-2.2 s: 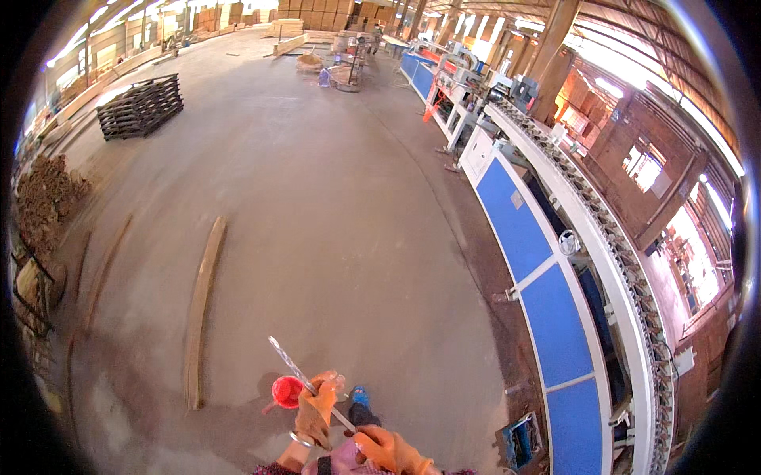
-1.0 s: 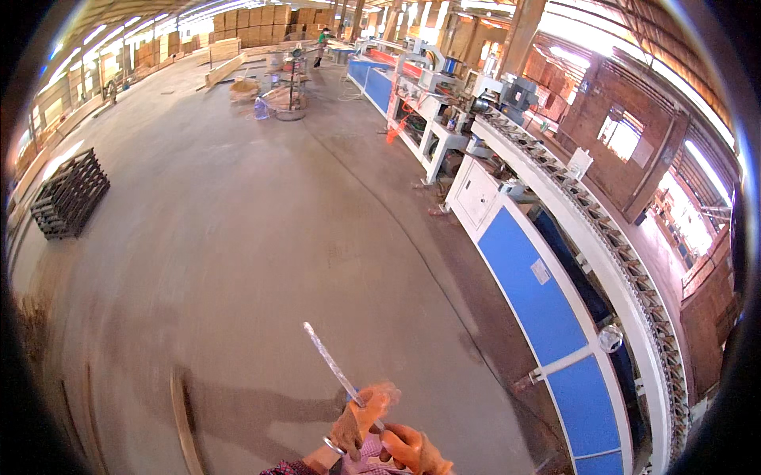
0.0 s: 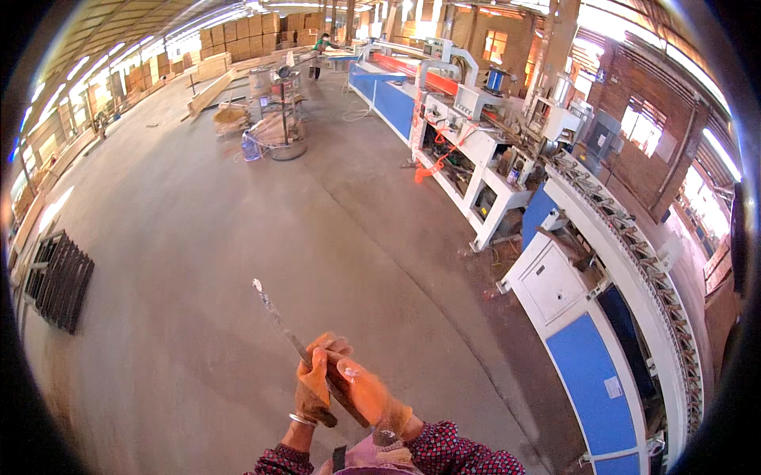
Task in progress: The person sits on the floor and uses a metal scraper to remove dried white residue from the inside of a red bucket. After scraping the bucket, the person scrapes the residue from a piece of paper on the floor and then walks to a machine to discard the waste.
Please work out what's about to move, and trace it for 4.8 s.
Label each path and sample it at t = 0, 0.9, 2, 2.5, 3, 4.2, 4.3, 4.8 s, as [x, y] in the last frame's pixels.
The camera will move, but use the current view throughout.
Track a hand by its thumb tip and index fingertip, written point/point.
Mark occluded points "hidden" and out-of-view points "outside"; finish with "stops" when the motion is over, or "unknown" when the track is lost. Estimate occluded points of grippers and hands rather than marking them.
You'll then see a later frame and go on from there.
long metal scraper: [304, 354] [294, 166] [326, 99] [332, 89] [336, 82] [341, 78] stops
orange rubber glove: [371, 395] [330, 187] [347, 106] [349, 94] [350, 87] [347, 81] stops
left hand: [322, 350]/[329, 339] [304, 163]/[305, 165] [336, 99]/[338, 101] [340, 89]/[343, 90] [342, 82]/[344, 84] [345, 78]/[349, 79] stops
right hand: [343, 362]/[317, 357] [403, 203]/[397, 209] [388, 126]/[387, 130] [377, 115]/[376, 118] [371, 99]/[370, 102] [365, 91]/[367, 94] stops

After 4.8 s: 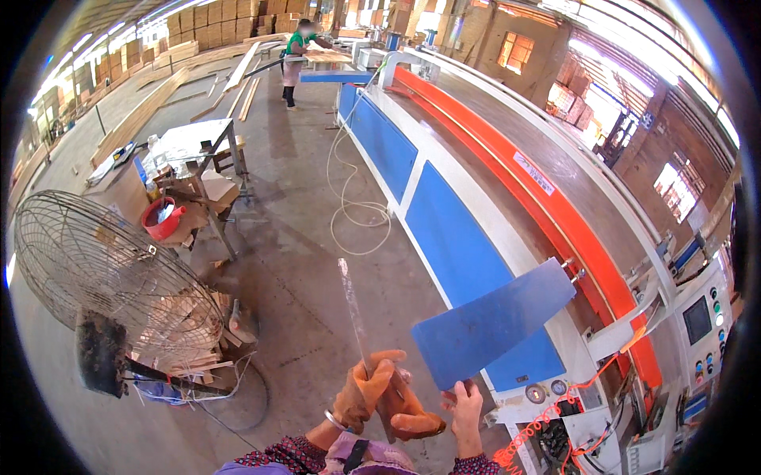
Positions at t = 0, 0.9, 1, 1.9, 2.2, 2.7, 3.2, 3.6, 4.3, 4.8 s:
long metal scraper: [360, 341] [356, 349] [357, 350] [362, 329] [349, 284] [318, 193] [270, 133] [271, 104] [274, 82] [289, 75]
orange rubber glove: [408, 412] [405, 422] [405, 422] [405, 404] [392, 348] [353, 231] [298, 147] [293, 111] [287, 87] [297, 78]
left hand: [389, 365]/[402, 358] [386, 372]/[399, 365] [387, 373]/[400, 366] [388, 352]/[400, 349] [373, 299]/[384, 297] [335, 200]/[342, 200] [282, 133]/[287, 136] [280, 104]/[284, 105] [279, 83]/[282, 85] [293, 75]/[296, 77]
right hand: [458, 383]/[458, 376] [451, 385]/[451, 377] [451, 384]/[451, 377] [459, 392]/[460, 384] [494, 364]/[503, 351] [430, 255]/[434, 248] [334, 168]/[337, 170] [325, 135]/[327, 138] [322, 85]/[325, 85] [319, 90]/[323, 91]

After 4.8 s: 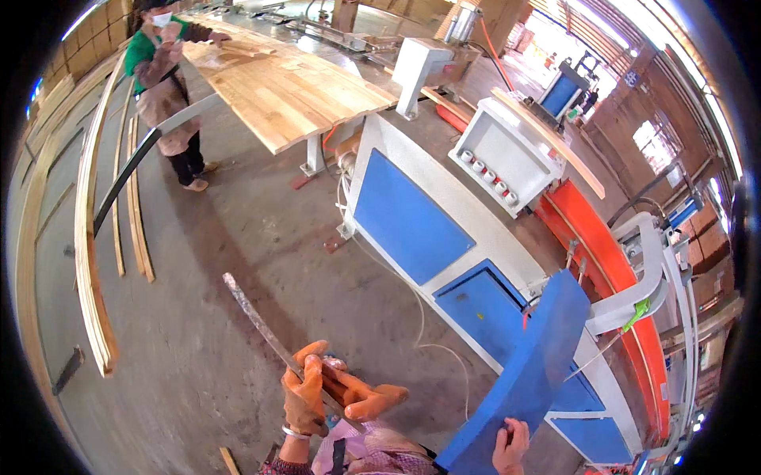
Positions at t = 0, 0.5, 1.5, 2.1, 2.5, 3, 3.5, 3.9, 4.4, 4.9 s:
long metal scraper: [285, 356] [299, 194] [273, 103] [269, 120] [268, 123] [272, 119] [269, 122] [245, 104] [259, 99] [404, 227]
orange rubber glove: [365, 397] [348, 249] [295, 137] [297, 144] [299, 139] [302, 137] [301, 141] [263, 133] [270, 151] [367, 355]
short wooden strip: [440, 101] [440, 101] [440, 101] [419, 91] [417, 89] [418, 84] [360, 69] [330, 76] [277, 93] [277, 93]
left hand: [313, 358]/[322, 347] [321, 205]/[333, 205] [286, 107]/[292, 115] [283, 126]/[286, 133] [283, 130]/[289, 134] [284, 125]/[289, 131] [285, 127]/[290, 134] [261, 112]/[267, 121] [268, 112]/[278, 122] [403, 276]/[414, 289]
right hand: [500, 430]/[506, 420] [445, 365]/[452, 358] [343, 83]/[346, 81] [394, 79]/[411, 76] [403, 89]/[412, 89] [406, 83]/[412, 84] [328, 73]/[334, 73] [255, 84]/[261, 77] [333, 141]/[342, 144] [325, 452]/[328, 454]

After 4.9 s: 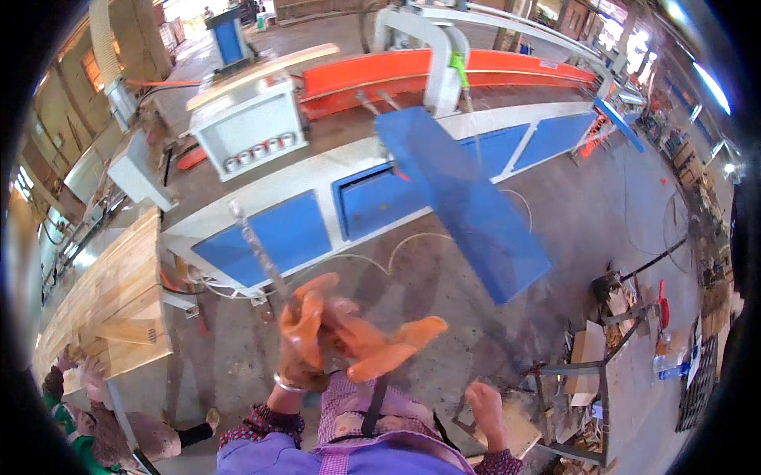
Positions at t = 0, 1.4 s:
long metal scraper: [275, 275] [590, 168]
orange rubber glove: [380, 347] [618, 202]
left hand: [317, 294]/[334, 284] [599, 169]/[596, 173]
right hand: [470, 390]/[472, 387] [616, 245]/[614, 246]

